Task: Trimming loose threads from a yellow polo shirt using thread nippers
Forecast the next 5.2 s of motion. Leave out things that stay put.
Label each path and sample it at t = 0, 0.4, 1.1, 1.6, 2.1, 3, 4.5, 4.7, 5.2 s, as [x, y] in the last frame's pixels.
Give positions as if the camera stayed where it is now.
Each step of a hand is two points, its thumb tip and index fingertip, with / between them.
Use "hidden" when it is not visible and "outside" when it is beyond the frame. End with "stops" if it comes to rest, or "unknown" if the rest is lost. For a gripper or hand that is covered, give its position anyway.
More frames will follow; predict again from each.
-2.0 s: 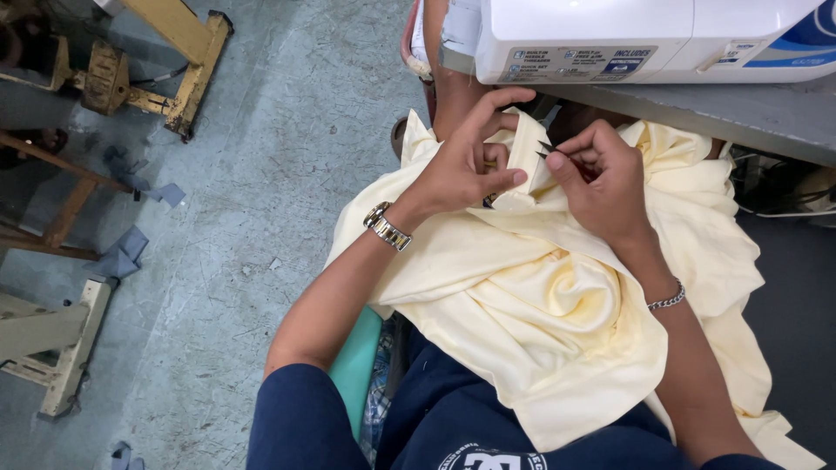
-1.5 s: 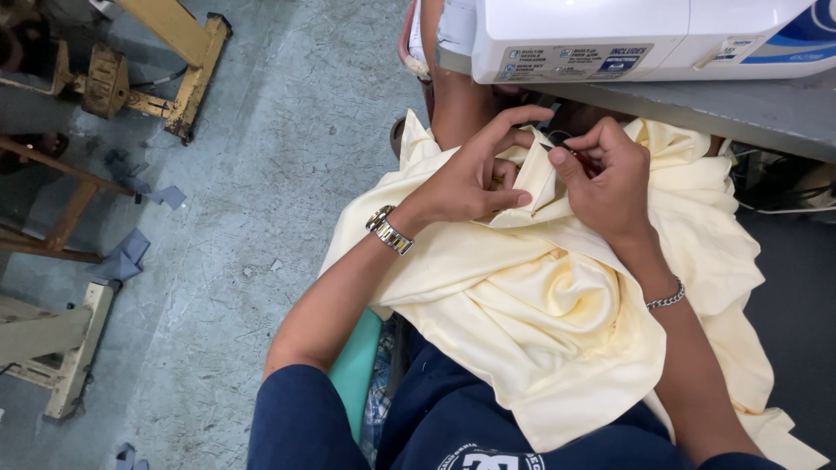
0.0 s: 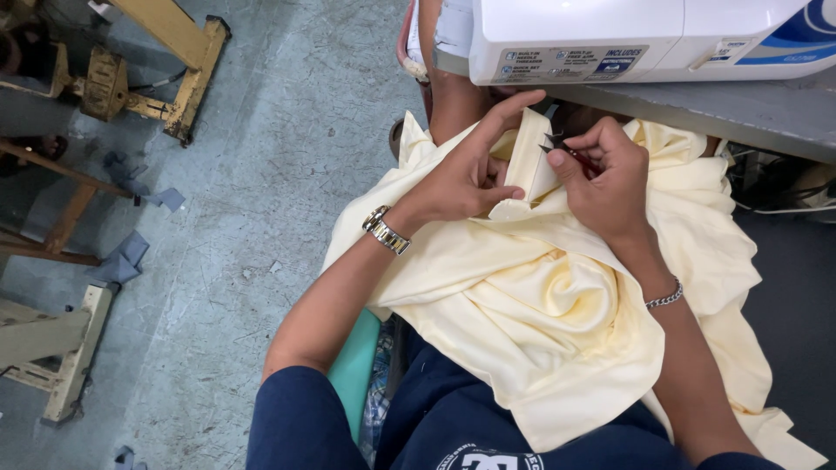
yellow polo shirt: [555, 287] [554, 288] [554, 288] [553, 289] [553, 289] [552, 289] [554, 291] [561, 284] [579, 286]
red-handled thread nippers: [568, 151] [566, 156] [568, 153] [569, 151] [569, 153] [568, 153] [609, 202] [728, 184] [614, 304]
left hand: [531, 189]/[537, 92] [528, 197]/[539, 98] [526, 197]/[540, 93] [533, 202]/[549, 101] [540, 205]/[549, 103] [541, 212]/[552, 107] [520, 160]/[511, 171] [524, 198]/[469, 201] [560, 79]/[570, 23]
right hand: [555, 147]/[571, 146] [551, 150]/[570, 149] [554, 148]/[570, 148] [556, 147]/[573, 148] [552, 147]/[570, 146] [553, 147]/[568, 149] [569, 219]/[574, 221] [664, 199]/[646, 203] [596, 339]/[613, 317]

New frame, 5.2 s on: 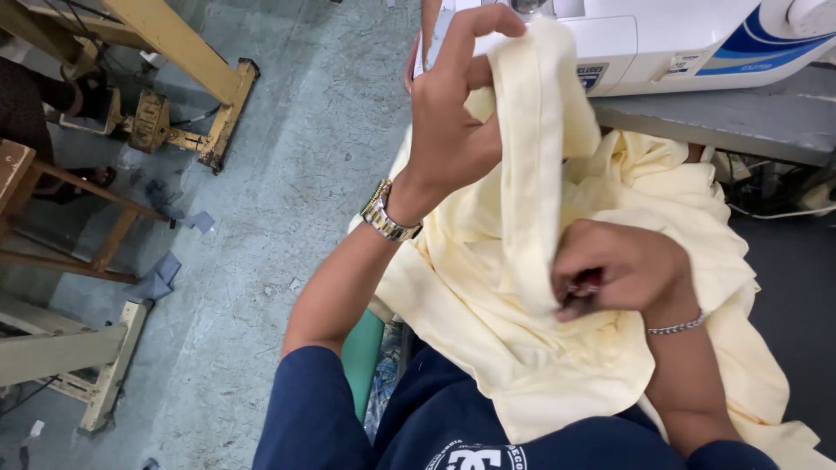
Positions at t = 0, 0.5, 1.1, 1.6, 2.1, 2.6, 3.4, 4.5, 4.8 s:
yellow polo shirt: [542, 268] [544, 291] [540, 292] [531, 282] stops
red-handled thread nippers: [581, 287] [541, 244] [507, 244] [534, 186] [526, 188] [525, 188] [532, 186] [534, 214] [523, 217]
left hand: [513, 89]/[512, 43] [495, 169]/[496, 220] [485, 182]/[489, 166] [488, 199]/[484, 155] [494, 202]/[489, 162] [490, 201]/[486, 160] [487, 201]/[486, 147] [489, 192]/[492, 156] [492, 200]/[484, 149]
right hand: [565, 319]/[583, 301] [517, 269]/[524, 274] [484, 260]/[490, 262] [514, 191]/[515, 190] [507, 190]/[523, 190] [506, 191]/[523, 188] [512, 185]/[529, 186] [504, 210]/[512, 211] [497, 226]/[507, 222]

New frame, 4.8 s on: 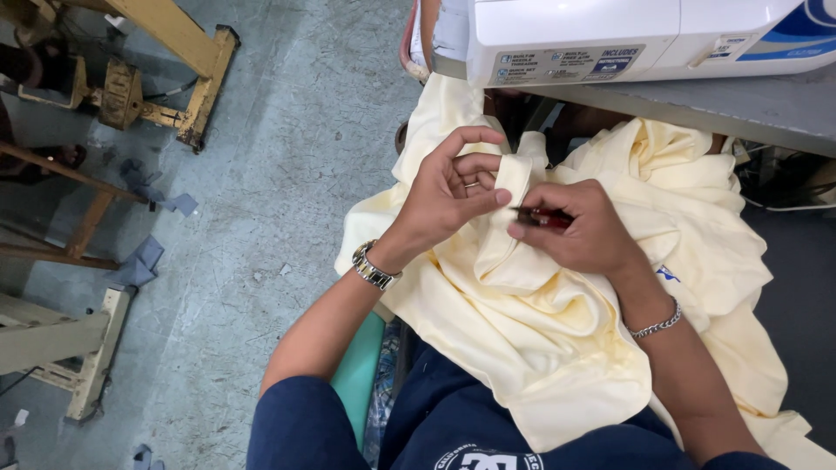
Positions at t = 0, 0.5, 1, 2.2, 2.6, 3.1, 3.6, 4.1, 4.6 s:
red-handled thread nippers: [541, 217] [555, 177] [554, 179] [555, 178] [555, 182] [540, 226] [537, 216] [552, 179] [547, 185]
left hand: [507, 197]/[499, 140] [507, 199]/[505, 143] [506, 204]/[509, 146] [504, 210]/[513, 138] [509, 215]/[518, 141] [501, 180]/[504, 138] [507, 192]/[495, 139] [502, 192]/[491, 137] [510, 202]/[504, 145]
right hand: [512, 226]/[523, 222] [534, 172]/[540, 179] [535, 172]/[541, 185] [538, 170]/[544, 184] [535, 175]/[541, 189] [516, 221]/[522, 218] [508, 239]/[513, 222] [534, 177]/[534, 184] [529, 183]/[534, 189]

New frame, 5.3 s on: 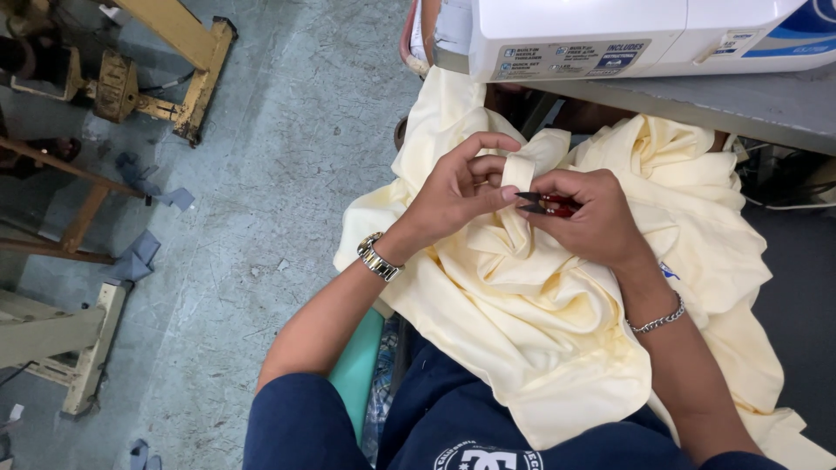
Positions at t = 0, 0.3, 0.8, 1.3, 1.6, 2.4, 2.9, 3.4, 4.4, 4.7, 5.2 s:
yellow polo shirt: [549, 287] [548, 288] [547, 288] [547, 289] [547, 288] [549, 287] [549, 288] [544, 305] [563, 283] [583, 270] [559, 273]
red-handled thread nippers: [547, 204] [553, 191] [544, 189] [542, 192] [540, 192] [573, 181] [695, 138] [517, 207] outside outside [610, 173]
left hand: [517, 198]/[520, 148] [514, 202]/[507, 137] [509, 199]/[507, 140] [513, 205]/[515, 144] [513, 205]/[508, 120] [503, 213]/[530, 131] [518, 208]/[518, 138] [496, 167]/[492, 143] [329, 139]/[319, 113] [501, 173]/[496, 143] [461, 173]/[447, 127]
right hand: [517, 209]/[527, 198] [522, 206]/[531, 192] [523, 189]/[530, 191] [520, 189]/[529, 197] [520, 194]/[530, 196] [541, 175]/[546, 171] [673, 125]/[661, 131] [477, 225]/[507, 207] [738, 257]/[736, 235] outside [593, 186]/[601, 148]

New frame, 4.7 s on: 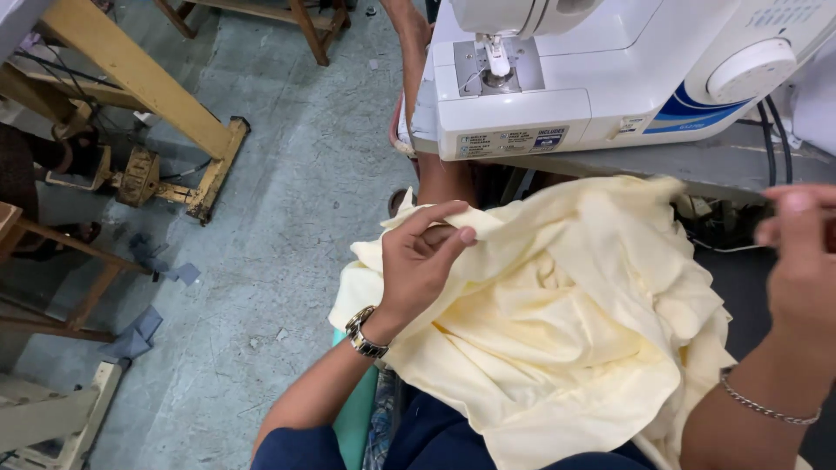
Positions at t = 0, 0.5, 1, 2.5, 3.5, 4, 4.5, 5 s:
red-handled thread nippers: [828, 235] [565, 229] [770, 309] [496, 244] [499, 248] [524, 230] [550, 239] [552, 241]
left hand: [467, 231]/[461, 208] [433, 232]/[420, 197] [495, 285]/[506, 286] [464, 230]/[465, 245] [464, 231]/[464, 237] [452, 231]/[451, 244] [462, 237]/[459, 248] [479, 261]/[474, 267]
right hand: [788, 189]/[766, 196] [552, 240]/[555, 209] [743, 307]/[730, 289] [488, 248]/[478, 230] [491, 246]/[485, 230] [522, 234]/[524, 213] [536, 233]/[546, 242] [520, 235]/[532, 199]

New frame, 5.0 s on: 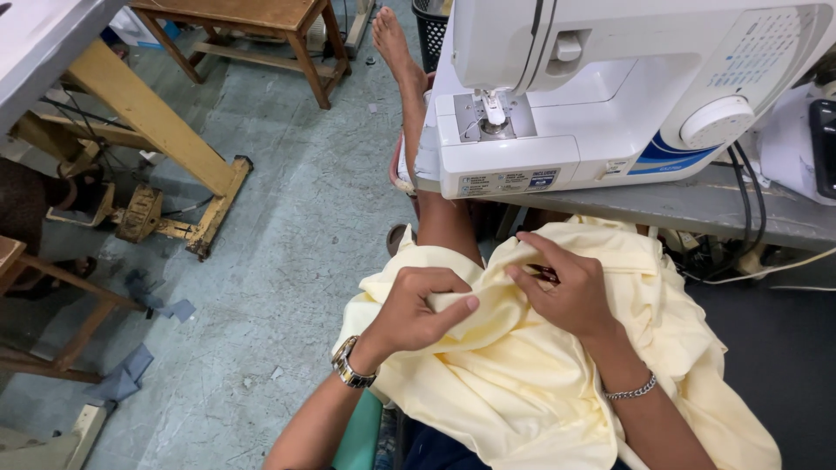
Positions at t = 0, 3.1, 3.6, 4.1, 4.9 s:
yellow polo shirt: [529, 350] [438, 307] [487, 344] [477, 342] [530, 332]
left hand: [476, 293]/[471, 299] [523, 359]/[554, 340] [499, 307]/[510, 303] [482, 298]/[488, 292] [482, 279]/[481, 264]

